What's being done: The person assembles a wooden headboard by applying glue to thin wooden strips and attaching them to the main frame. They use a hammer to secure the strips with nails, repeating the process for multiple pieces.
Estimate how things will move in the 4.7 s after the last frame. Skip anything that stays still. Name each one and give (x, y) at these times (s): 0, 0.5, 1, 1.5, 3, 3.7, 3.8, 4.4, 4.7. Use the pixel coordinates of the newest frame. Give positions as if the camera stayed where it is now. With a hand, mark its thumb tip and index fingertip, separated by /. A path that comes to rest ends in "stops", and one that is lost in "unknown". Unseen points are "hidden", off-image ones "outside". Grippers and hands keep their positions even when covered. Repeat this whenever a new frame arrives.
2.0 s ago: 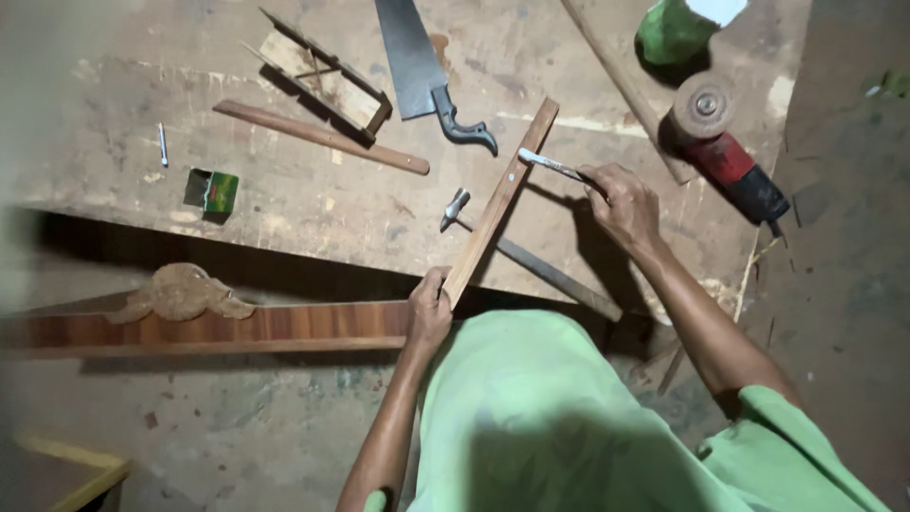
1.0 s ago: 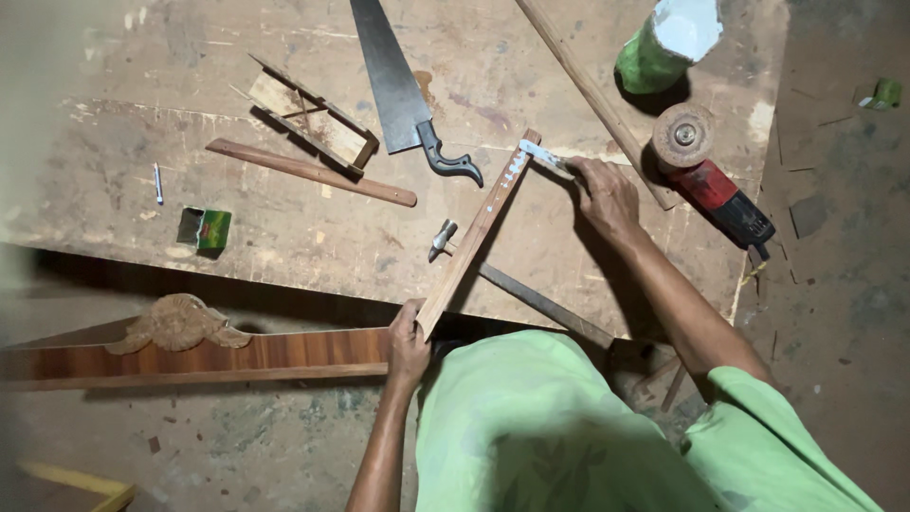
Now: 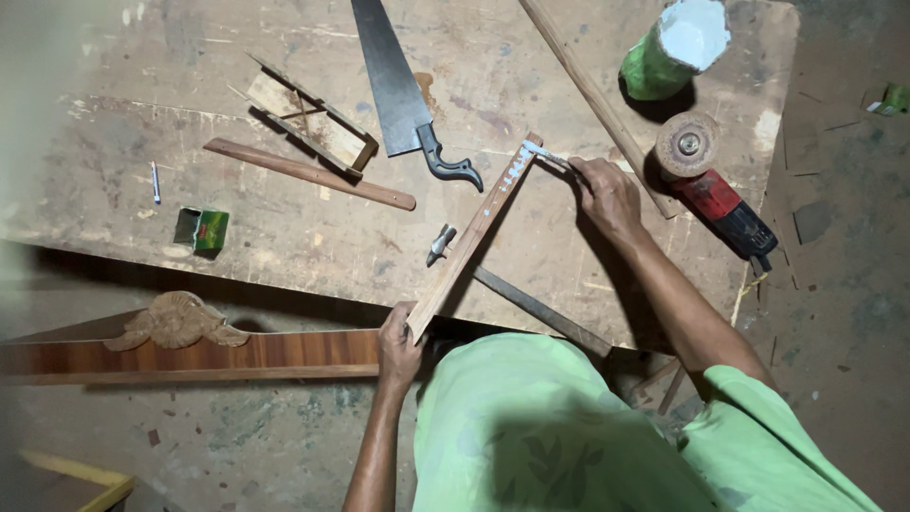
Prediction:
thin wooden trim strip: (475, 235) (472, 231) (473, 226) (473, 228) (475, 224) (483, 225) (489, 223) (498, 240) (499, 235)
flat glue spreader: (556, 159) (558, 151) (559, 144) (553, 154) (702, 40) (710, 55) (696, 89) (503, 313) (519, 275)
left hand: (418, 320)/(419, 307) (421, 324)/(418, 304) (416, 316)/(417, 301) (419, 312)/(419, 299) (428, 294)/(432, 286) (431, 300)/(438, 286) (437, 300)/(442, 287) (469, 300)/(465, 294) (462, 302)/(466, 287)
right hand: (579, 177)/(573, 161) (584, 171)/(575, 153) (578, 161)/(573, 146) (573, 173)/(566, 156) (730, 42)/(721, 32) (733, 72)/(722, 55) (727, 113)/(717, 96) (550, 333)/(533, 313) (553, 297)/(543, 280)

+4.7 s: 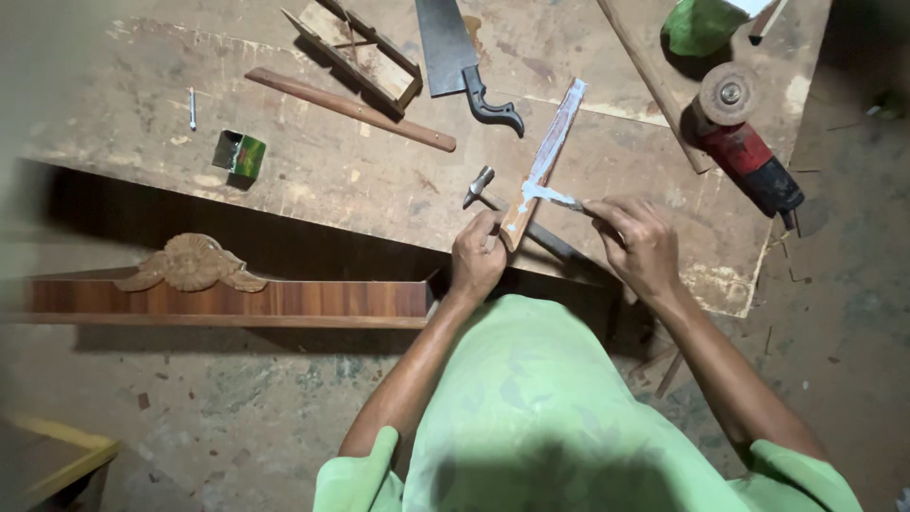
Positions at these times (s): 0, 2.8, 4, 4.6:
thin wooden trim strip: (543, 164) (538, 157) (234, 406) (112, 509)
hammer with wooden handle: (547, 240) (547, 240) (493, 283) (392, 395)
left hand: (499, 233)/(504, 217) (484, 233)/(490, 220) (186, 417)/(178, 409) outside

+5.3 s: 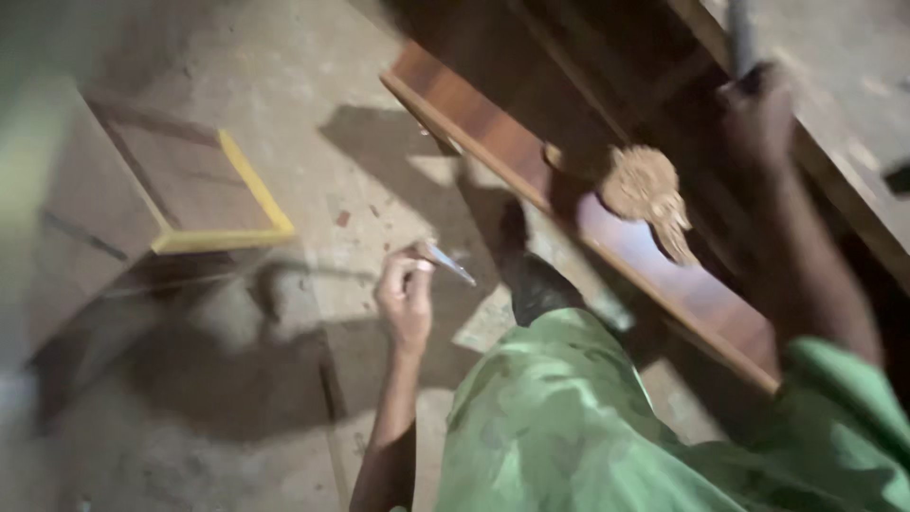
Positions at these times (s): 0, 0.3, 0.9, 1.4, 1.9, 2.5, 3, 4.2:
thin wooden trim strip: (445, 262) (447, 178) (447, 127) (436, 105) (441, 111) (445, 117) (459, 121) (463, 120)
left hand: (424, 269)/(426, 267) (437, 180)/(440, 171) (428, 142)/(438, 111) (427, 121)/(443, 106) (432, 123)/(445, 110) (431, 130)/(451, 113) (391, 77)/(403, 63) (440, 116)/(453, 98)
right hand: (724, 84)/(745, 71) (652, 31)/outside (453, 130)/(469, 122) (458, 141)/(476, 118) (470, 149)/(479, 128) (475, 158)/(482, 135) (510, 183)/(524, 162) (511, 177)/(522, 158)

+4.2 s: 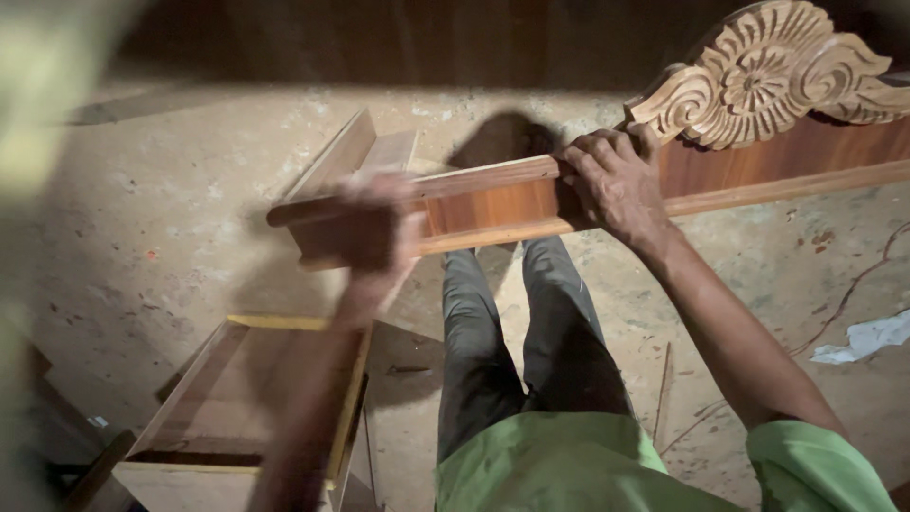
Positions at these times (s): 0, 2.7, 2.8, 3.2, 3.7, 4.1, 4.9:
thin wooden trim strip: (449, 183) (445, 173) (445, 173) (434, 169) (423, 172) (427, 160) (427, 160)
hammer with wooden handle: hidden hidden hidden (625, 227) (634, 227) (639, 206) (643, 211)
left hand: (424, 212)/(413, 178) (532, 177)/(527, 147) (532, 175)/(527, 145) (529, 164)/(527, 137) (530, 163)/(533, 135) (524, 161)/(532, 133) (535, 152)/(533, 125)

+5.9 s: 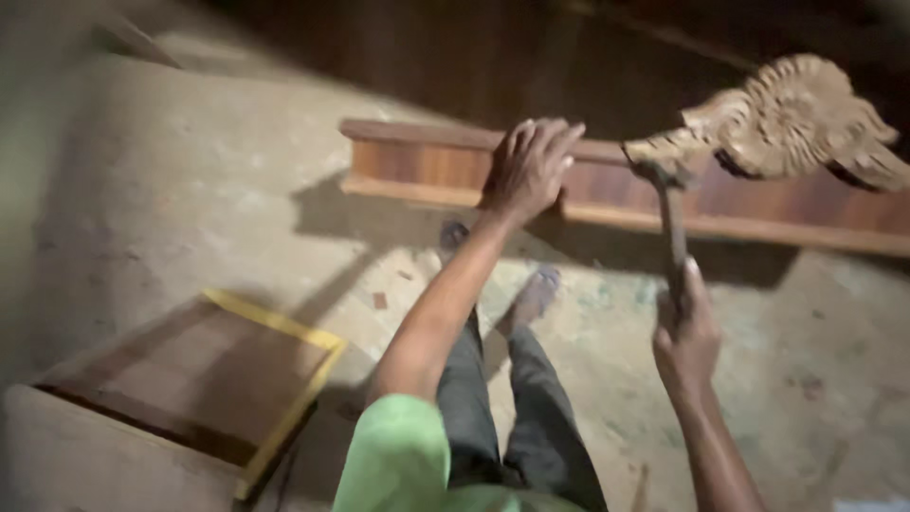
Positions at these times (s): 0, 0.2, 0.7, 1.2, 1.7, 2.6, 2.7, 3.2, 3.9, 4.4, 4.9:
hammer with wooden handle: (677, 263) (643, 283) (586, 254) (575, 218) (642, 255) (658, 271) (573, 218) (571, 230) (565, 232) (533, 237) (478, 202)
left hand: (558, 154)/(565, 124) (463, 152)/(461, 118) (448, 148)/(455, 122) (448, 145)/(455, 121) (448, 146)/(454, 121) (450, 143)/(458, 118) (455, 147)/(460, 122) (455, 146)/(461, 120) (441, 136)/(448, 108) (373, 125)/(368, 92) (367, 120)/(353, 89)
right hand: (663, 297)/(690, 267) (628, 313)/(656, 284) (582, 282)/(600, 247) (582, 258)/(589, 227) (590, 255)/(602, 218) (582, 243)/(583, 221) (577, 246)/(577, 219) (580, 252)/(569, 210) (564, 275)/(578, 232) (526, 269)/(545, 228) (489, 237)/(485, 194)

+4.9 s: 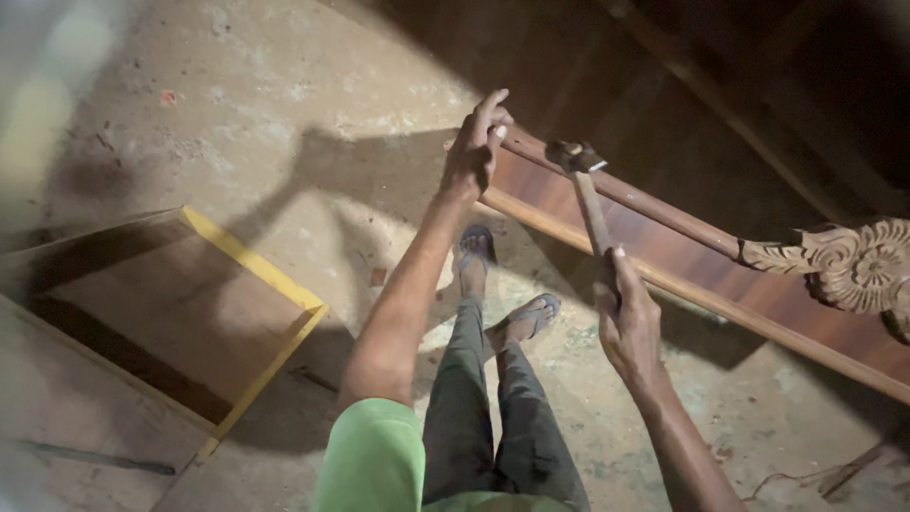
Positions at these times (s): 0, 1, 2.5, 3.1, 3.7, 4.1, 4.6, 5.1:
hammer with wooden handle: (606, 253) (653, 261) (728, 434) outside outside stops
left hand: (500, 127)/(501, 92) (498, 125)/(502, 92) (696, 218)/(722, 184) outside outside outside outside outside
right hand: (601, 287)/(622, 251) (596, 253)/(598, 228) (719, 450)/(740, 432) outside outside outside outside outside

